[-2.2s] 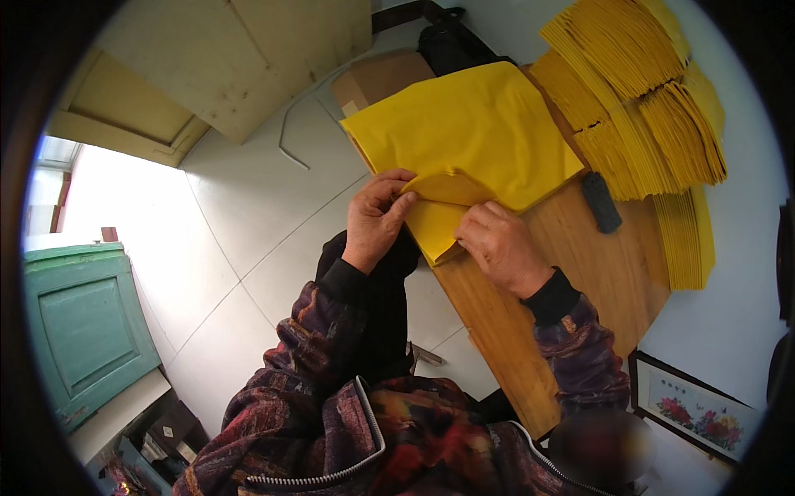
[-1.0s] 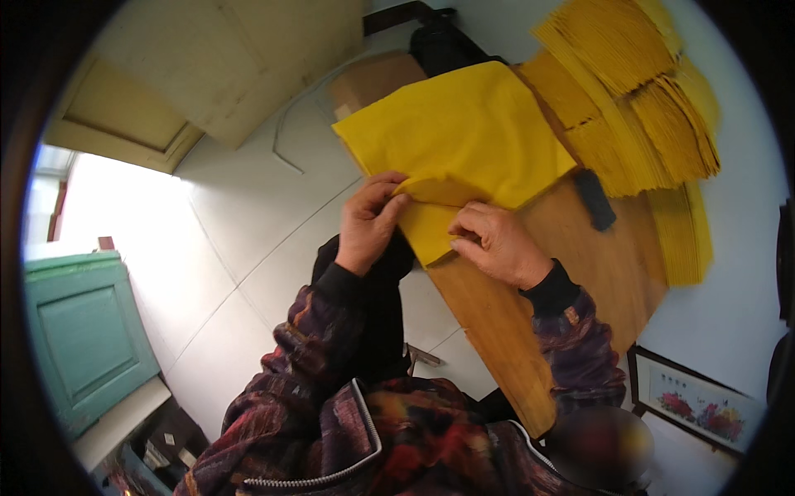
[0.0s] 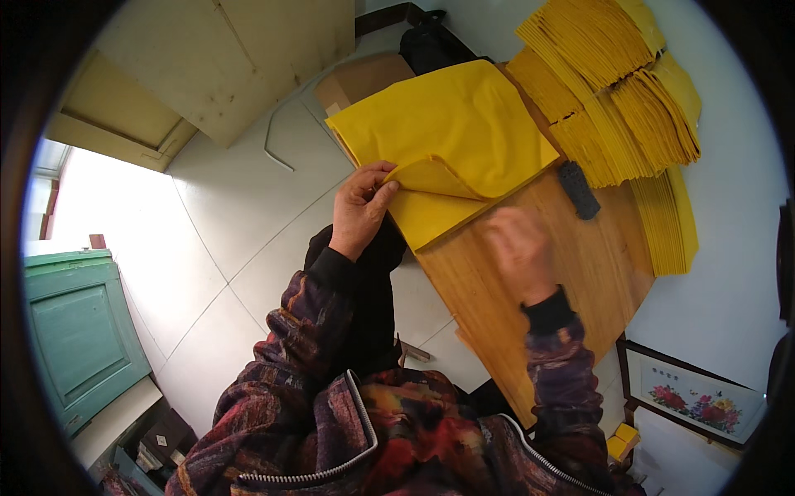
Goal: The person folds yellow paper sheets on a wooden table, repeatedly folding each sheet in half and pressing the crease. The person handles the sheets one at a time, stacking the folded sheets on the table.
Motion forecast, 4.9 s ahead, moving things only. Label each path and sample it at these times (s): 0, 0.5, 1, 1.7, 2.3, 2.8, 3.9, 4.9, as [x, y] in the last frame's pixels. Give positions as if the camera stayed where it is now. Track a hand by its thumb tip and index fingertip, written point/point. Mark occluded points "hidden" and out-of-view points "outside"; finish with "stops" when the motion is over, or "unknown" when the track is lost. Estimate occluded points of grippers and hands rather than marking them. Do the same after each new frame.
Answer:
right hand: [501, 229]/[504, 220] [453, 229]/[448, 221] [455, 218]/[455, 213] [462, 210]/[463, 199] [448, 236]/[443, 223] [450, 228]/[446, 222] [454, 237]/[448, 220] [453, 218]/[457, 213]

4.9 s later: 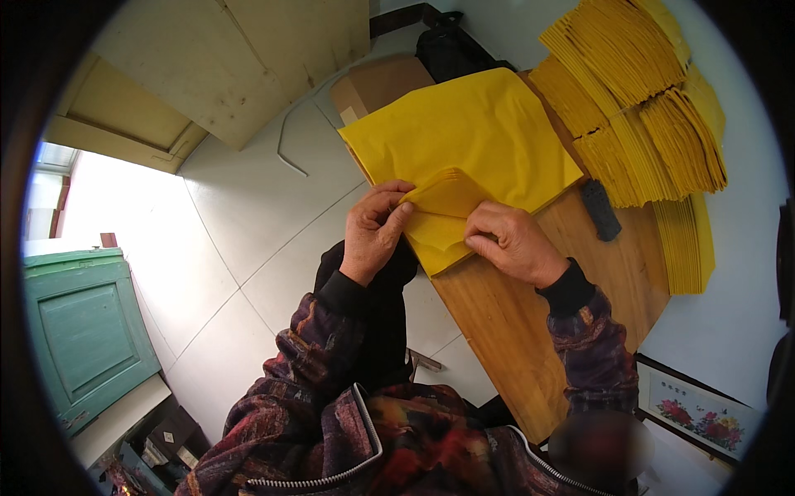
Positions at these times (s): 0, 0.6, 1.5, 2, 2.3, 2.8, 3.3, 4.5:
right hand: [470, 240]/[475, 236] [475, 257]/[472, 243] [471, 243]/[472, 240] [473, 238]/[475, 234] [467, 245]/[465, 239] [470, 238]/[474, 233] [470, 229]/[476, 222] [465, 241]/[475, 239]

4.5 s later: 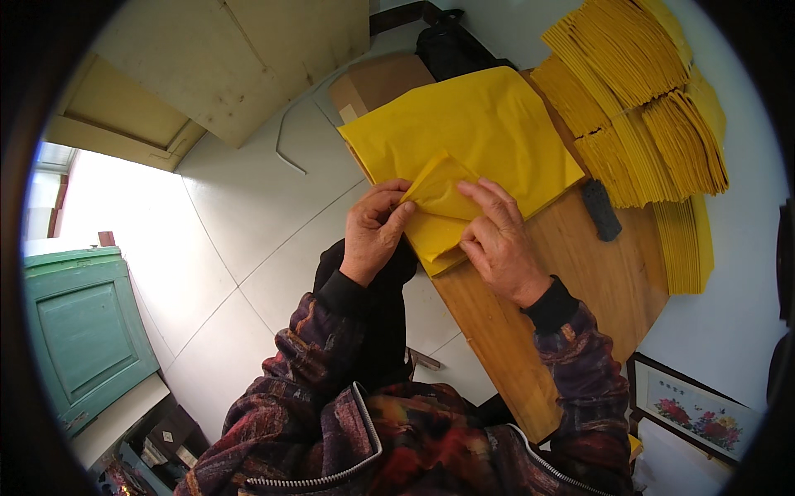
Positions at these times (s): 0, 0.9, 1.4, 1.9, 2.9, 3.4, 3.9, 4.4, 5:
thin bunch of yellow paper sheets: [457, 144] [459, 141] [462, 141] [460, 141] [467, 148] [523, 222] [548, 320] [559, 333] [560, 341]
left hand: [411, 206]/[411, 201] [405, 221]/[412, 201] [411, 203]/[413, 199] [413, 203]/[413, 196] [403, 205]/[409, 191] [394, 188]/[350, 139] [421, 227]/[425, 191] [477, 362]/[523, 349] [477, 364]/[509, 359]
right hand: [466, 240]/[476, 239] [468, 226]/[480, 223] [478, 234]/[490, 187] [484, 223]/[482, 188] [493, 206]/[485, 188] [549, 308]/[544, 293] [562, 380]/[560, 377] [570, 389]/[568, 382] [508, 405]/[521, 396]

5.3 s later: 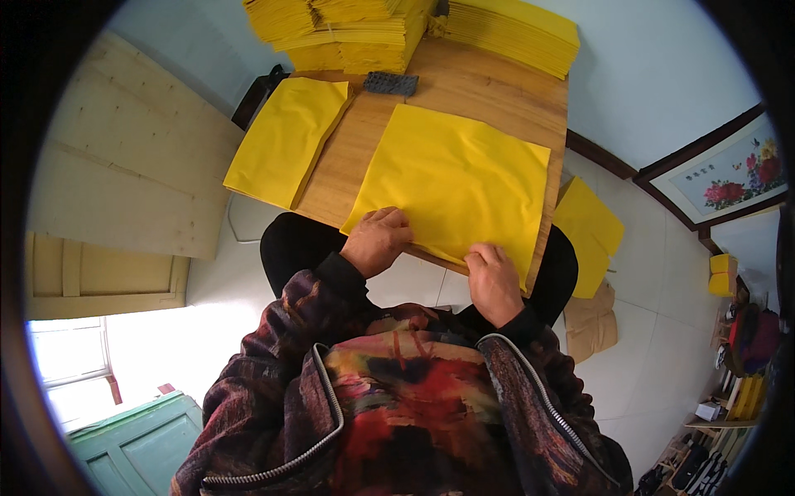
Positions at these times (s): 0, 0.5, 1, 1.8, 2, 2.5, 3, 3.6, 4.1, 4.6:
thin bunch of yellow paper sheets: [452, 188] [449, 190] [448, 193] [448, 194] [452, 199] [449, 205] [448, 210] [444, 218] [441, 223] [435, 223]
left hand: [406, 245]/[408, 241] [434, 271]/[432, 242] [431, 266]/[431, 244] [425, 252]/[418, 236] [424, 249]/[422, 231] [424, 246]/[429, 226] [427, 239]/[427, 225] [426, 261]/[427, 247] [420, 248]/[421, 233] [423, 233]/[421, 215]
right hand: [473, 269]/[471, 264] [473, 255]/[474, 252] [446, 271]/[464, 257] [457, 259]/[466, 240] [458, 264]/[464, 246] [461, 262]/[463, 244] [460, 267]/[464, 244] [474, 251]/[480, 234] [465, 271]/[475, 245] [470, 268]/[473, 251]

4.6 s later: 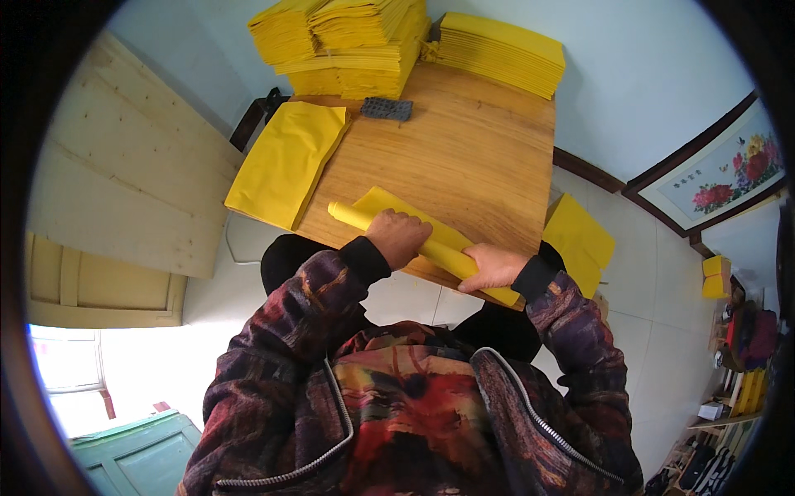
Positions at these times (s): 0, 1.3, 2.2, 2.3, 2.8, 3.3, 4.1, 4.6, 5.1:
thin bunch of yellow paper sheets: [430, 243] [419, 246] [428, 246] [425, 245] [416, 207] [427, 164] [406, 181] [437, 184] [442, 181]
left hand: [418, 253]/[416, 236] [392, 246]/[396, 230] [388, 251]/[389, 239] [385, 240]/[386, 230] [395, 270]/[399, 246] [464, 233]/[464, 211] [462, 230]/[459, 203] [319, 201]/[300, 173] [456, 200]/[434, 174]
right hand: [465, 285]/[467, 269] [464, 299]/[466, 278] [482, 266]/[487, 250] [477, 275]/[484, 257] [479, 246]/[493, 236] [422, 257]/[429, 201] [426, 245]/[428, 214] [518, 147]/[520, 151] [478, 148]/[480, 149]

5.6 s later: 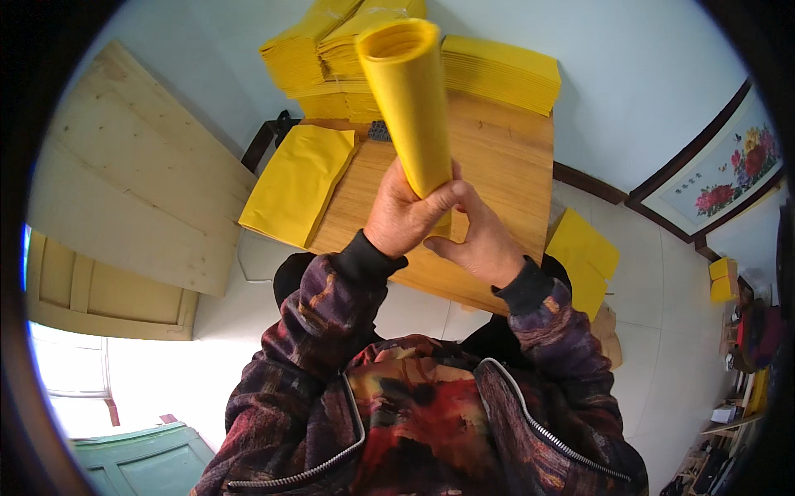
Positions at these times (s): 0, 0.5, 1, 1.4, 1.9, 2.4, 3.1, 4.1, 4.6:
thin bunch of yellow paper sheets: [420, 149] [461, 190] [474, 192] [460, 230] [462, 239] [456, 235] [459, 221] stops
left hand: [464, 190]/[453, 171] [474, 230]/[465, 208] [474, 229]/[462, 209] [440, 250]/[439, 228] [442, 250]/[455, 228] [450, 249]/[455, 230] [451, 229]/[463, 208] [447, 282]/[455, 246] [435, 273]/[439, 238]
right hand: [430, 242]/[444, 178] [437, 240]/[446, 210] [430, 264]/[436, 237] [523, 225]/[520, 215] [510, 264]/[517, 230] [484, 242]/[489, 238] [486, 221]/[487, 217] [492, 169]/[490, 168] [499, 159]/[497, 151]

